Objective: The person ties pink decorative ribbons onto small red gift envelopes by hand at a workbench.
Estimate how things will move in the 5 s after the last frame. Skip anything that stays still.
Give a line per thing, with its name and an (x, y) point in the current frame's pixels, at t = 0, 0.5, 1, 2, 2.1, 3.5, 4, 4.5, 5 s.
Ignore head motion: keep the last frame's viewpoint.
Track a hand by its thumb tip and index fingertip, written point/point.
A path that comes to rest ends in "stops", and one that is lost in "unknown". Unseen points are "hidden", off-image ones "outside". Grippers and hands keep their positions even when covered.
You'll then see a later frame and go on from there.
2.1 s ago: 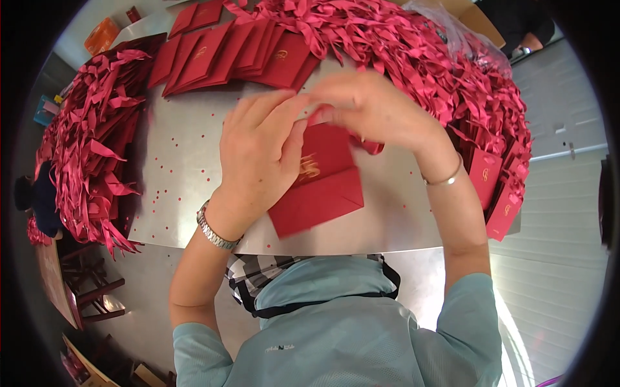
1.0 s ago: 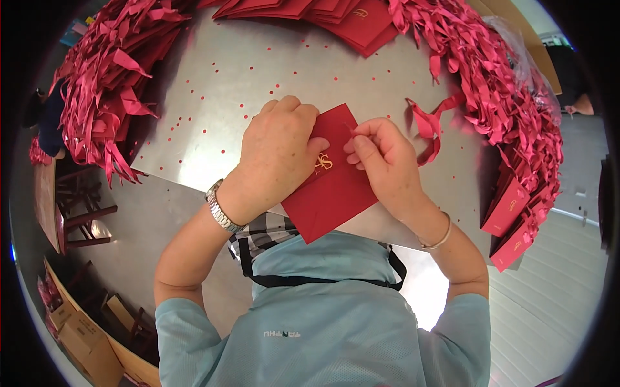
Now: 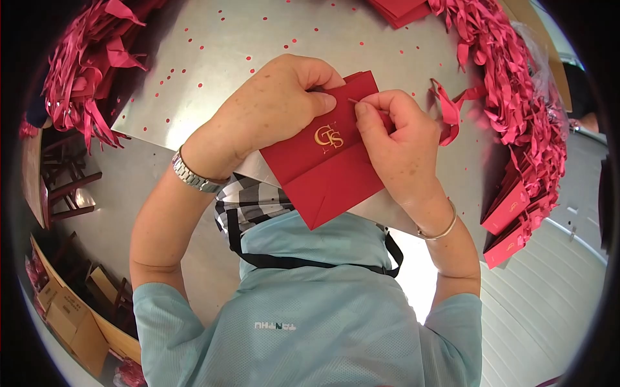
red paper gift bag with gold logo: (331, 150) (333, 151) (333, 159) (326, 154) (325, 151) (334, 141) (345, 157) (370, 138) (361, 155)
pink satin ribbon: (373, 109) (345, 96) (371, 113) (328, 85) (328, 85) (403, 127) (417, 148) (425, 128) (371, 103)
left hand: (326, 102)/(336, 101) (329, 100)/(339, 92) (335, 92)/(350, 91) (266, 37)/(264, 37) (262, 37)/(262, 33) (278, 116)/(270, 107) (306, 120)/(300, 111) (331, 99)/(330, 90) (330, 123)/(339, 106)
right hand: (359, 107)/(366, 109) (356, 96)/(363, 91) (354, 110)/(367, 94) (349, 116)/(349, 80) (349, 116)/(349, 79) (502, 227)/(494, 202) (484, 199)/(497, 193) (408, 172)/(414, 163) (365, 118)/(365, 113)

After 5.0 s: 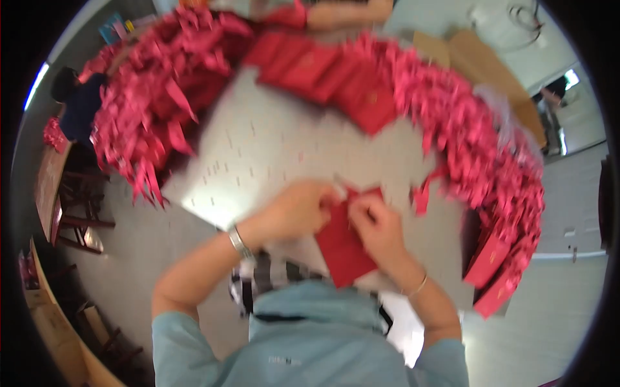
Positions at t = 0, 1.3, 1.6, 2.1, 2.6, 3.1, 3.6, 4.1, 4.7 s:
red paper gift bag with gold logo: (349, 237) (344, 244) (343, 234) (348, 227) (350, 229) (346, 226) stops
pink satin ribbon: (355, 198) (350, 243) (355, 191) (344, 238) (363, 252) (340, 227) (337, 223) (341, 224) (335, 216)
left hand: (325, 215)/(332, 202) (316, 213)/(319, 209) (312, 206)/(318, 208) (307, 210)/(312, 208) (304, 209)/(312, 208) (265, 164)/(266, 161) (316, 163)/(323, 160) (319, 178)/(318, 176) (304, 166)/(312, 163)
right hand: (351, 210)/(351, 206) (331, 214)/(330, 196) (325, 222)/(334, 212) (332, 256)/(342, 217) (390, 245)/(391, 229) (387, 236)/(381, 222) (386, 240)/(378, 221) (370, 202)/(372, 201) (368, 180)/(369, 189)

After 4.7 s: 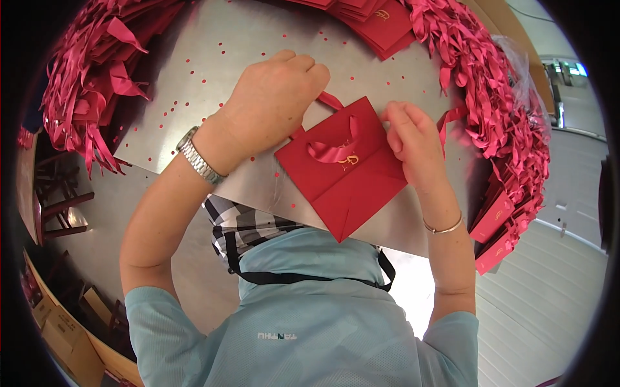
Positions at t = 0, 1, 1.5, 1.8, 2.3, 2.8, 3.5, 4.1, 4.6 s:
red paper gift bag with gold logo: (344, 168) (331, 159) (353, 146) (349, 151) (405, 148) (347, 147) (345, 152) (340, 161) (338, 164)
pink satin ribbon: (334, 155) (325, 113) (337, 102) (269, 88) (278, 89) (291, 92) (307, 74) (298, 76) (293, 80)
pink satin ribbon: (447, 121) (447, 121) (447, 121) (451, 118) (462, 139) (460, 145) (454, 133) (441, 122) (437, 123)
left hand: (294, 93)/(304, 88) (255, 88)/(268, 70) (312, 113)/(323, 90) (362, 106)/(364, 85) (400, 106)/(411, 87) (265, 154)/(276, 141) (333, 118)/(340, 106) stops
right hand: (378, 112)/(377, 123) (345, 148)/(358, 146) (393, 121)/(397, 112) (420, 127)/(424, 123) (486, 122)/(477, 123) (389, 145)/(390, 133) (374, 117)/(374, 103) (354, 113)/(362, 112) (344, 111)/(354, 105)

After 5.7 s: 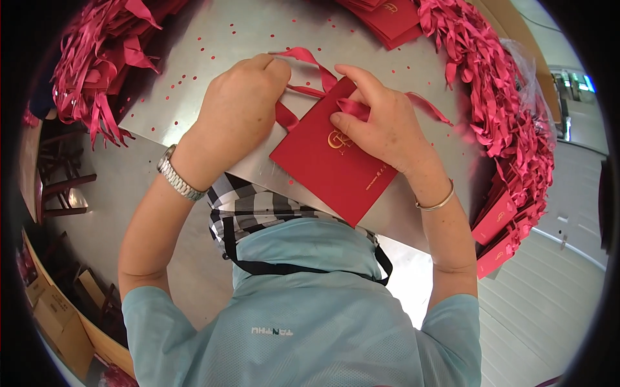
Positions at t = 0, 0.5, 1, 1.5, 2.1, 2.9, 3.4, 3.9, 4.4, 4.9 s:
red paper gift bag with gold logo: (339, 152) (332, 141) (327, 139) (335, 140) (343, 145) (349, 155) (342, 155) (332, 158) stops
pink satin ribbon: (305, 58) (305, 58) (305, 58) (305, 58) (271, 87) (351, 66) (345, 64) (336, 65) stops
pink satin ribbon: (355, 108) (358, 103) (387, 116) (373, 110) (410, 129) (367, 105) (373, 111) (368, 108) (367, 107) (363, 102)
left hand: (267, 86)/(275, 80) (257, 67)/(258, 64) (252, 68)/(257, 57) (249, 121)/(244, 102) (295, 143)/(284, 122) (310, 128)/(314, 117) (302, 129)/(305, 120) (291, 124)/(311, 114) (290, 131)/(329, 94) (289, 129)/(323, 90)
right hand: (339, 119)/(340, 73) (364, 117)/(372, 89) (475, 161)/(472, 140) (442, 140)/(445, 131) (485, 167)/(489, 149) (350, 139)/(355, 118) (335, 143)/(344, 139) (330, 141)/(337, 132) (327, 138)/(334, 137) (325, 129)/(334, 134)

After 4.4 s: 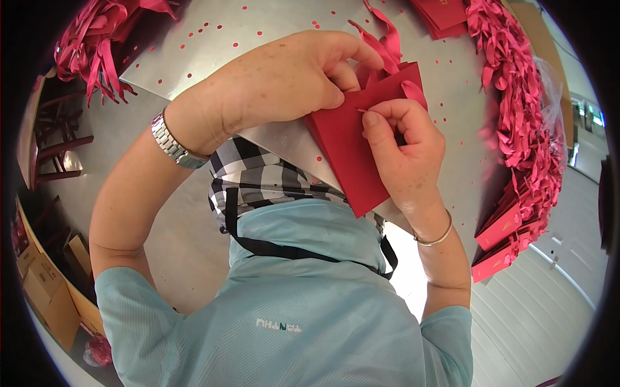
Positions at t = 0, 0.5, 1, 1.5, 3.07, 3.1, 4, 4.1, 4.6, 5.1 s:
red paper gift bag with gold logo: (363, 140) (365, 138) (366, 137) (371, 139) (367, 143) (366, 141) (409, 111) (411, 111) (408, 140) (414, 131)
pink satin ribbon: (389, 39) (394, 40) (396, 38) (385, 40) (372, 45) (370, 43) (383, 28) (383, 29) (387, 55) (378, 47)
pink satin ribbon: (413, 92) (409, 85) (409, 86) (396, 86) (401, 96) (400, 94) (419, 86) (418, 85) (431, 122) (410, 122)
left hand: (327, 102)/(374, 69) (325, 98)/(368, 63) (323, 98)/(364, 68) (326, 102)/(338, 83) (310, 124)/(309, 114) (311, 122)/(311, 112) (342, 117)/(349, 108) (345, 117)/(355, 109) (353, 131)/(351, 128) (285, 36)/(305, 20)
right hand: (364, 116)/(371, 116) (362, 106)/(372, 113) (365, 108)/(375, 115) (369, 104)/(375, 109) (350, 130)/(357, 127) (347, 128)/(355, 126) (352, 118)/(373, 97) (353, 121)/(373, 100) (358, 153)/(389, 142) (395, 174)/(415, 140)

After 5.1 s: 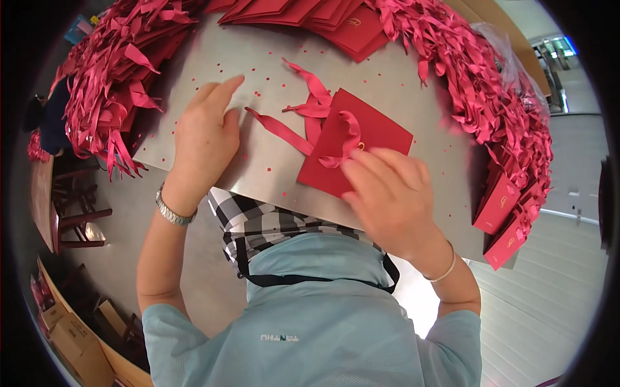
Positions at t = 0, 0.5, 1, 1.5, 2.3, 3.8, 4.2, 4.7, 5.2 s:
red paper gift bag with gold logo: (355, 150) (353, 155) (348, 154) (350, 148) (381, 163) (513, 200) (517, 198) stops
pink satin ribbon: (314, 92) (314, 92) (314, 92) (314, 92) (304, 105) hidden hidden hidden hidden
pink satin ribbon: (349, 143) (348, 149) (345, 152) (329, 135) (357, 131) (520, 185) (527, 185) (527, 185) hidden
red paper gift bag with gold logo: (356, 33) (356, 33) (356, 33) (356, 33) (356, 33) (356, 33) (356, 33) (355, 27) (437, 53)
left hand: (239, 110)/(249, 92) (304, 110)/(310, 104) (303, 111)/(307, 107) (264, 80)/(267, 81) (279, 179)/(271, 146) (282, 183)/(288, 170) (287, 192)/(298, 176) (294, 197)/(303, 179) (274, 179)/(283, 163)
right hand: (354, 190)/(353, 157) (373, 158)/(362, 141) (365, 152)/(362, 140) (375, 152)/(378, 123) (372, 129)/(385, 115) (477, 194)/(507, 186) (424, 133)/(433, 107) (371, 36)/(370, 41) (471, 71)/(477, 52)

